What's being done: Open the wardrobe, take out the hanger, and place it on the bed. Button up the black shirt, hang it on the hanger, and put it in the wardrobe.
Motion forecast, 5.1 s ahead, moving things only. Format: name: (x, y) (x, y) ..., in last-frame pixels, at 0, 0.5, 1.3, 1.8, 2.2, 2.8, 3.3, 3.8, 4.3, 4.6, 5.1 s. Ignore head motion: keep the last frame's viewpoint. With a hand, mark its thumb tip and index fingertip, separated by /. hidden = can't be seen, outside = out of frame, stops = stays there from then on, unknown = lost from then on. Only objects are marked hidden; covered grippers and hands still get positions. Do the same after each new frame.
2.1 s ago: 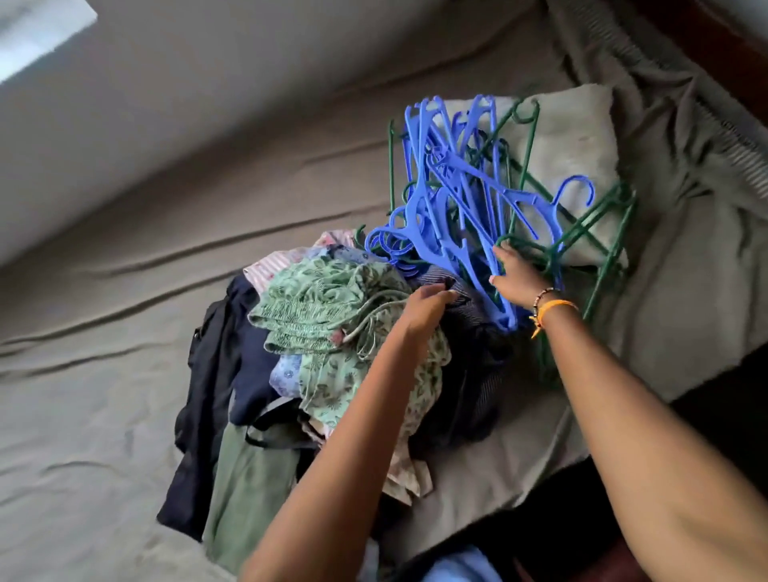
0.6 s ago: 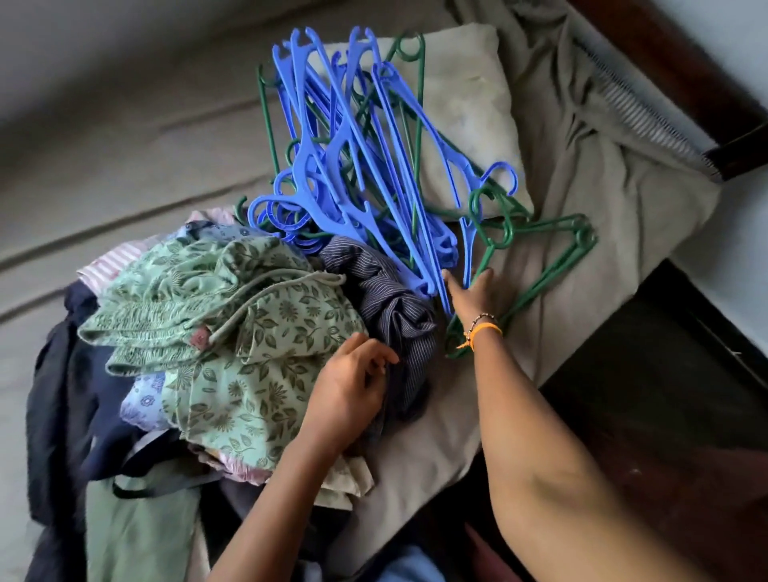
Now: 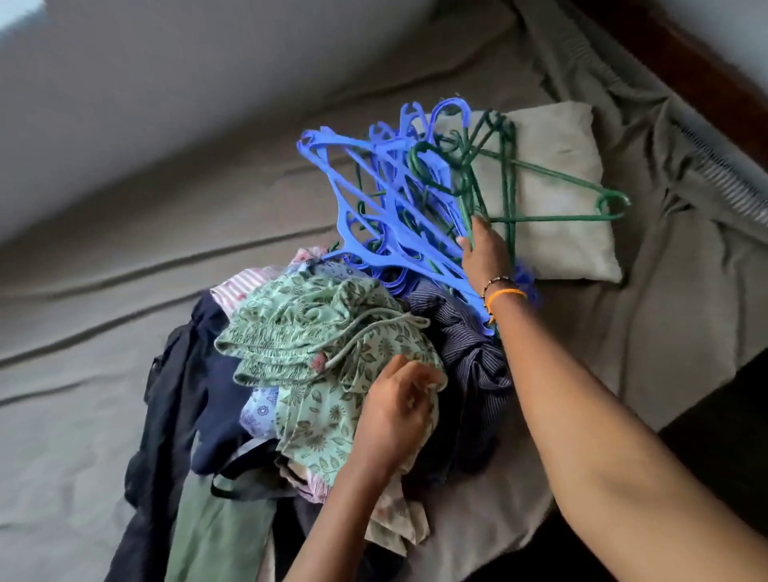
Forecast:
bunch of blue and green hangers: (432, 198) (406, 208) (286, 209) stops
black button-up shirt: (162, 444) (162, 444) (162, 444) (162, 444) (172, 423) (24, 396) (213, 455) outside outside outside hidden
olive green shirt: (222, 528) (222, 528) (218, 542) outside (298, 447) (135, 496) outside outside outside hidden hidden
green leaf-print garment: (330, 354) (331, 353) (368, 331) (491, 351) stops
navy blue garment: (222, 390) (222, 390) (222, 390) (256, 385) (402, 254) (407, 241) stops
pink striped garment: (244, 288) (244, 288) (308, 369) (350, 399) (413, 389) (499, 376) stops
cream floral garment: (396, 518) (396, 518) (396, 518) (350, 409) (301, 295) (291, 375) stops
left hand: (417, 398)/(443, 382) (369, 401)/(383, 367) (231, 557)/(213, 533) (191, 575)/(209, 557) (212, 454)/(135, 435) (55, 422)/(8, 445) outside/(201, 557) outside outside unknown
right hand: (463, 237)/(472, 222) (408, 252)/(419, 222) (332, 464)/(318, 429) (282, 481)/(280, 502) (429, 390)/(452, 342) (369, 413)/(392, 387) (222, 470)/(277, 461) outside outside unknown

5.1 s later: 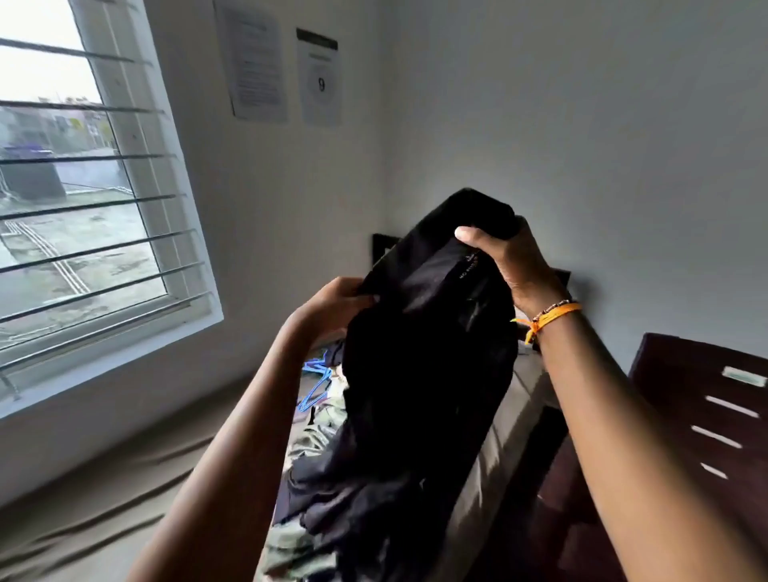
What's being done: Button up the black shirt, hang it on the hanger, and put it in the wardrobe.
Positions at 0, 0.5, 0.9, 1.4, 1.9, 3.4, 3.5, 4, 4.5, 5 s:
black button-up shirt: (420, 384) (469, 361) (451, 410) (347, 393) (295, 317) (334, 488) (333, 481) (341, 487) (339, 475) (339, 476)
left hand: (375, 300)/(380, 305) (339, 107)/(345, 121) (322, 227)/(340, 214) (263, 213)/(294, 218) (238, 172)/(255, 190) (307, 476)/(317, 474) (312, 454)/(320, 450) (335, 457)/(335, 457) (328, 439)/(331, 435) (339, 443)/(339, 439)
right hand: (455, 232)/(453, 233) (558, 158)/(575, 166) (539, 206)/(546, 223) (429, 213)/(453, 248) (346, 172)/(369, 187) (347, 453)/(350, 445) (345, 447)/(346, 436) (357, 437)/(354, 437) (354, 441)/(353, 431) (344, 438)/(351, 427)

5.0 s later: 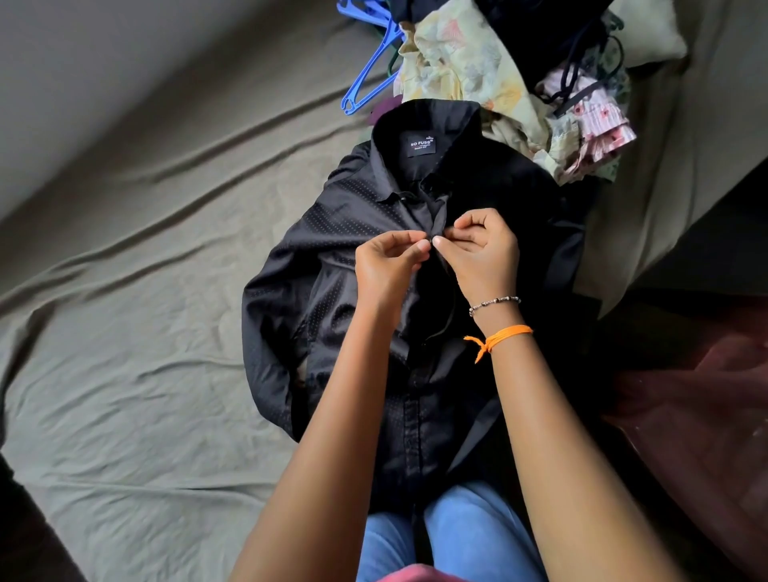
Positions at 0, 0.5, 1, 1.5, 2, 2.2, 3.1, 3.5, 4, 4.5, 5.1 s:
black button-up shirt: (422, 306) (424, 308) (421, 305) (422, 301) (427, 296) (425, 295) (432, 282) stops
left hand: (425, 247)/(426, 241) (425, 253)/(428, 248) (423, 247)/(424, 255) (395, 295)/(405, 293) (408, 302)/(411, 295) (404, 309)/(415, 294) (432, 258)/(436, 257) (431, 258)/(435, 260) (430, 257)/(431, 259) (430, 266)/(438, 266) (425, 268)/(428, 268)
right hand: (436, 240)/(456, 228) (436, 250)/(453, 236) (430, 256)/(445, 248) (454, 281)/(470, 277) (448, 309)/(449, 304) (419, 270)/(441, 261) (443, 252)/(453, 247) (447, 255)/(453, 250) (432, 260)/(441, 254) (443, 260)/(436, 257) (438, 264)/(434, 262)

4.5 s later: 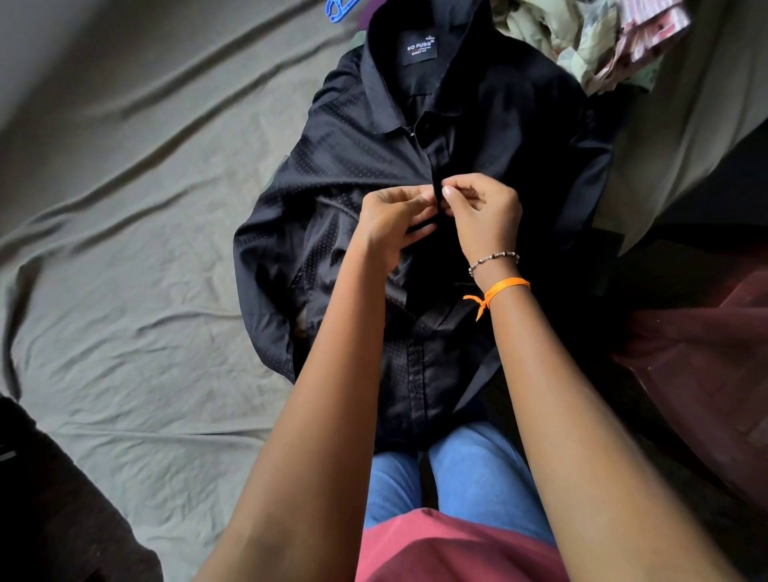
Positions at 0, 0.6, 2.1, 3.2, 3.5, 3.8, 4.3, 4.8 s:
black button-up shirt: (432, 222) (433, 224) (430, 227) (429, 249) (431, 249) (431, 246) stops
left hand: (433, 199)/(442, 197) (427, 200)/(430, 201) (415, 262)/(406, 250) (429, 258)/(432, 259) (429, 257)/(431, 258) (428, 258)/(435, 263) (429, 252)/(427, 266) (433, 240)/(422, 250)
right hand: (447, 192)/(439, 188) (441, 195)/(437, 193) (461, 258)/(466, 258) (440, 262)/(441, 258) (446, 258)/(437, 261) (439, 262)/(436, 265) (427, 260)/(437, 262) (442, 256)/(443, 265)

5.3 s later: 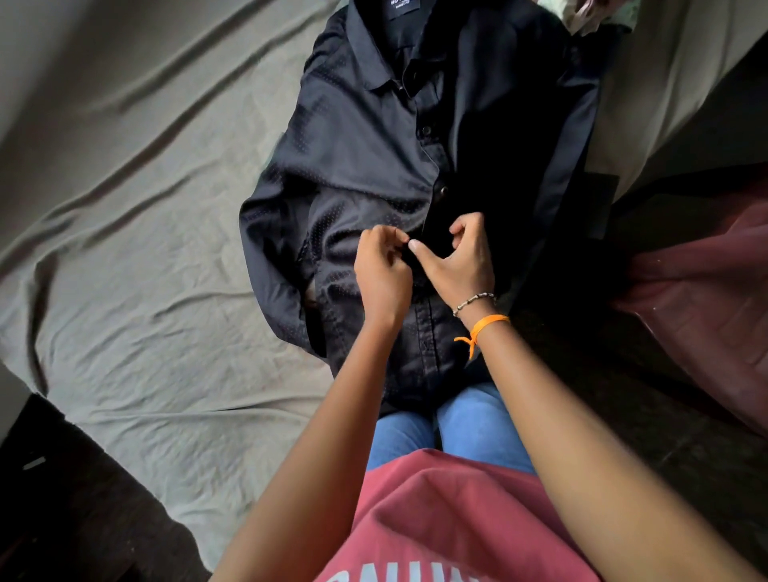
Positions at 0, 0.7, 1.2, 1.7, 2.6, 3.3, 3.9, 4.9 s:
black button-up shirt: (430, 186) (435, 195) (433, 198) (430, 201) (431, 216) (433, 214) (436, 214) (436, 208)
left hand: (389, 266)/(406, 243) (414, 234)/(407, 233) (405, 238)/(401, 242) (371, 287)/(379, 274) (418, 265)/(423, 268) (427, 269)/(431, 273) (434, 271)/(438, 275) (438, 253)/(429, 268)
right hand: (415, 243)/(447, 234) (473, 239)/(477, 241) (464, 255)/(465, 246) (455, 257)/(458, 252) (424, 266)/(436, 262) (455, 272)/(480, 260) (450, 274)/(471, 259) (457, 266)/(477, 256)

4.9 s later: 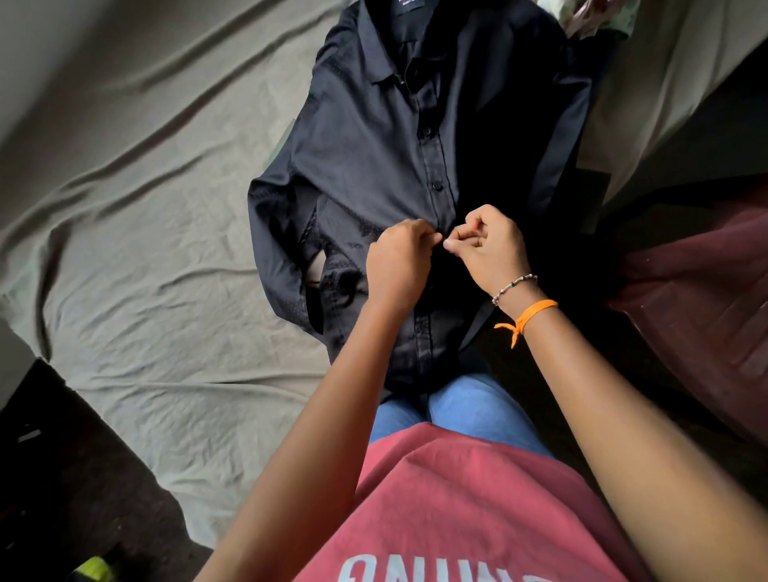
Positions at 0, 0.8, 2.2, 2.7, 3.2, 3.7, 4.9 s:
black button-up shirt: (432, 186) (432, 187) (437, 202) (422, 216) (417, 222) (418, 229) (420, 241)
left hand: (432, 229)/(423, 244) (439, 248)/(436, 246) (419, 275)/(422, 272) (378, 295)/(383, 284) (361, 280)/(370, 284) (382, 331)/(377, 318) (433, 363)/(418, 354)
right hand: (449, 243)/(468, 232) (449, 244)/(471, 237) (474, 270)/(478, 264) (461, 303)/(441, 292) (389, 341)/(394, 336) (409, 366)/(406, 368) (430, 338)/(434, 333)

